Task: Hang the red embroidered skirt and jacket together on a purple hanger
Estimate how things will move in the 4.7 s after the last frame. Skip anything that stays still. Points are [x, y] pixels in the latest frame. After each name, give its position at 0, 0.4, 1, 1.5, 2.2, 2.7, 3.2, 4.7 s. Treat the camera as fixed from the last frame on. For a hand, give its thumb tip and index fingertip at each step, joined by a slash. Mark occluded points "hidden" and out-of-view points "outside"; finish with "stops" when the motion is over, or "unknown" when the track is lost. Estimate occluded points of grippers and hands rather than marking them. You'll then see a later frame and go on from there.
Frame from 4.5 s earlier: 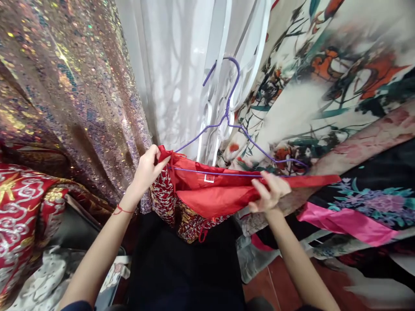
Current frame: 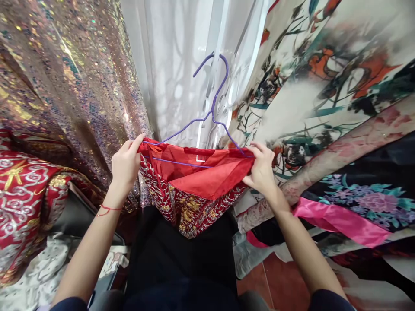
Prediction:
red embroidered skirt: [195, 190] [192, 191] [191, 189] [193, 185] [194, 181] [195, 182] [196, 182] [198, 177]
left hand: [136, 151]/[144, 134] [140, 150]/[134, 140] [135, 154]/[132, 152] [136, 140]/[135, 150] [156, 151]/[150, 146] [171, 157]/[166, 167] [145, 107]/[160, 121] [165, 188]/[161, 194]
right hand: [237, 166]/[243, 148] [200, 148]/[193, 153] [186, 143]/[185, 144] [185, 141]/[183, 142] [183, 136]/[183, 143] [182, 137]/[184, 142] [181, 138]/[183, 142] [172, 190]/[168, 192]

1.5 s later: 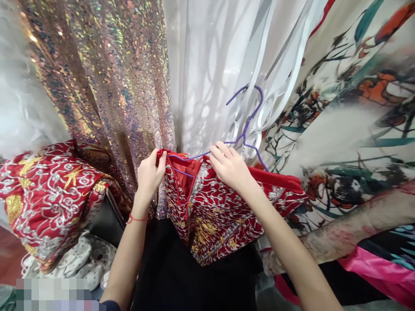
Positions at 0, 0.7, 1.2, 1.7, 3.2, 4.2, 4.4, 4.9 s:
red embroidered skirt: [217, 207] [219, 204] [220, 204] [222, 206] [221, 198] [219, 200] [220, 200] [219, 196]
purple hanger: [243, 136] [244, 137] [245, 136] [244, 136] [234, 138] stops
left hand: [166, 154]/[164, 163] [182, 167]/[178, 162] [196, 174]/[190, 183] [180, 128]/[190, 140] [185, 204]/[180, 209] [182, 212]/[178, 213] [183, 211]/[182, 215] [188, 211]/[186, 218]
right hand: [211, 159]/[208, 160] [210, 155]/[208, 160] [209, 156]/[209, 160] [208, 156]/[208, 160] [193, 208]/[189, 209] [182, 205]/[181, 209] [181, 207]/[180, 212] [184, 190]/[184, 194]

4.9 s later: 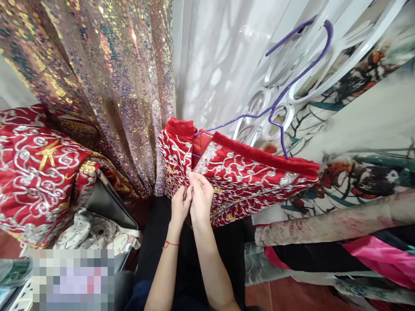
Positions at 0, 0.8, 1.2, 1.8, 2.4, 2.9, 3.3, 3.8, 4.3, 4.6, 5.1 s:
red embroidered skirt: [227, 180] [223, 183] [225, 184] [224, 164] [219, 181] [224, 181] [229, 182] [231, 183] [234, 186] [234, 186] [231, 178]
left hand: [189, 192]/[188, 198] [184, 165]/[181, 165] [176, 116]/[175, 122] [160, 103]/[163, 110] [171, 125]/[170, 139] [168, 136]/[172, 141] [183, 187]/[181, 190] [189, 188]/[195, 188] [190, 186]/[186, 196] [189, 189]/[186, 198] [173, 190]/[180, 192]
right hand: [190, 173]/[188, 177] [253, 184]/[248, 181] [318, 172]/[299, 180] [349, 137]/[316, 152] [227, 178]/[231, 175] [189, 169]/[188, 176] [184, 178]/[182, 188] [188, 159]/[182, 166] [188, 118]/[190, 124] [183, 132]/[184, 111] [185, 209]/[180, 205]

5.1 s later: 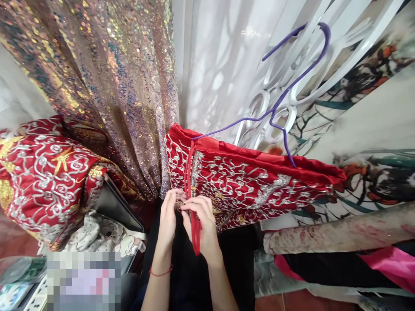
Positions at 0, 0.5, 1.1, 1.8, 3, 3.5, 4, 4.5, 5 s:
left hand: [176, 193]/[183, 195] [181, 193]/[186, 197] [185, 203]/[185, 201] [186, 201]/[188, 196] [189, 192]/[182, 188] [185, 194]/[186, 196] [168, 190]/[172, 190] [189, 197]/[190, 187] [192, 202]/[196, 197]
right hand: [187, 212]/[182, 208] [197, 230]/[186, 215] [192, 168]/[190, 169] [202, 196]/[192, 199] [193, 201]/[189, 196] [194, 198]/[190, 202] [198, 197]/[195, 198] [203, 197]/[203, 193] [196, 201]/[194, 196]

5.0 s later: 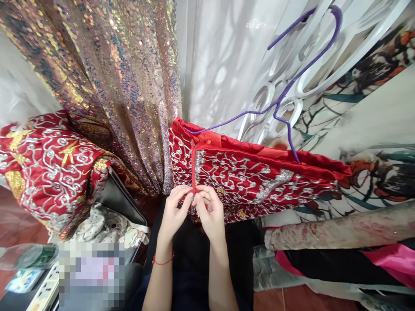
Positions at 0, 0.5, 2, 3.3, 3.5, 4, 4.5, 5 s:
red embroidered skirt: [239, 177] [228, 180] [223, 193] [224, 183] [224, 183] [224, 183] [246, 185] [244, 184]
left hand: [193, 197]/[197, 192] [152, 159]/[159, 162] [169, 138]/[173, 137] [176, 137]/[175, 139] [172, 135]/[173, 134] [170, 137]/[171, 133] [197, 142]/[199, 135] [193, 144]/[198, 142]
right hand: [197, 195]/[195, 190] [242, 165]/[239, 165] [201, 160]/[196, 159] [224, 144]/[219, 143] [228, 144]/[223, 144] [239, 144]/[232, 145] [204, 148]/[205, 143] [206, 156]/[202, 158]

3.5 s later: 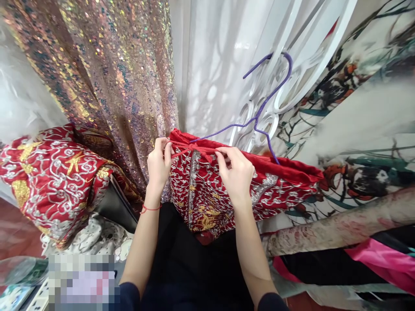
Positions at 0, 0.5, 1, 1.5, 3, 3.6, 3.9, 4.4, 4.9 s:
red embroidered skirt: [217, 188] [217, 189] [236, 189] [235, 189] [220, 188] [219, 188] [221, 188] [226, 184] [222, 191]
left hand: [170, 145]/[170, 144] [168, 147]/[168, 143] [192, 151]/[193, 145] [189, 153]/[193, 151] [176, 139]/[174, 139] [172, 138]/[170, 138] [173, 136]/[177, 126] [170, 128]/[173, 125] [175, 136]/[178, 143]
right hand: [219, 152]/[215, 153] [228, 152]/[223, 154] [197, 156]/[199, 152] [199, 164]/[197, 166] [220, 156]/[215, 159] [222, 159]/[219, 161] [246, 171]/[247, 162] [302, 158]/[297, 158] [292, 161]/[288, 163]

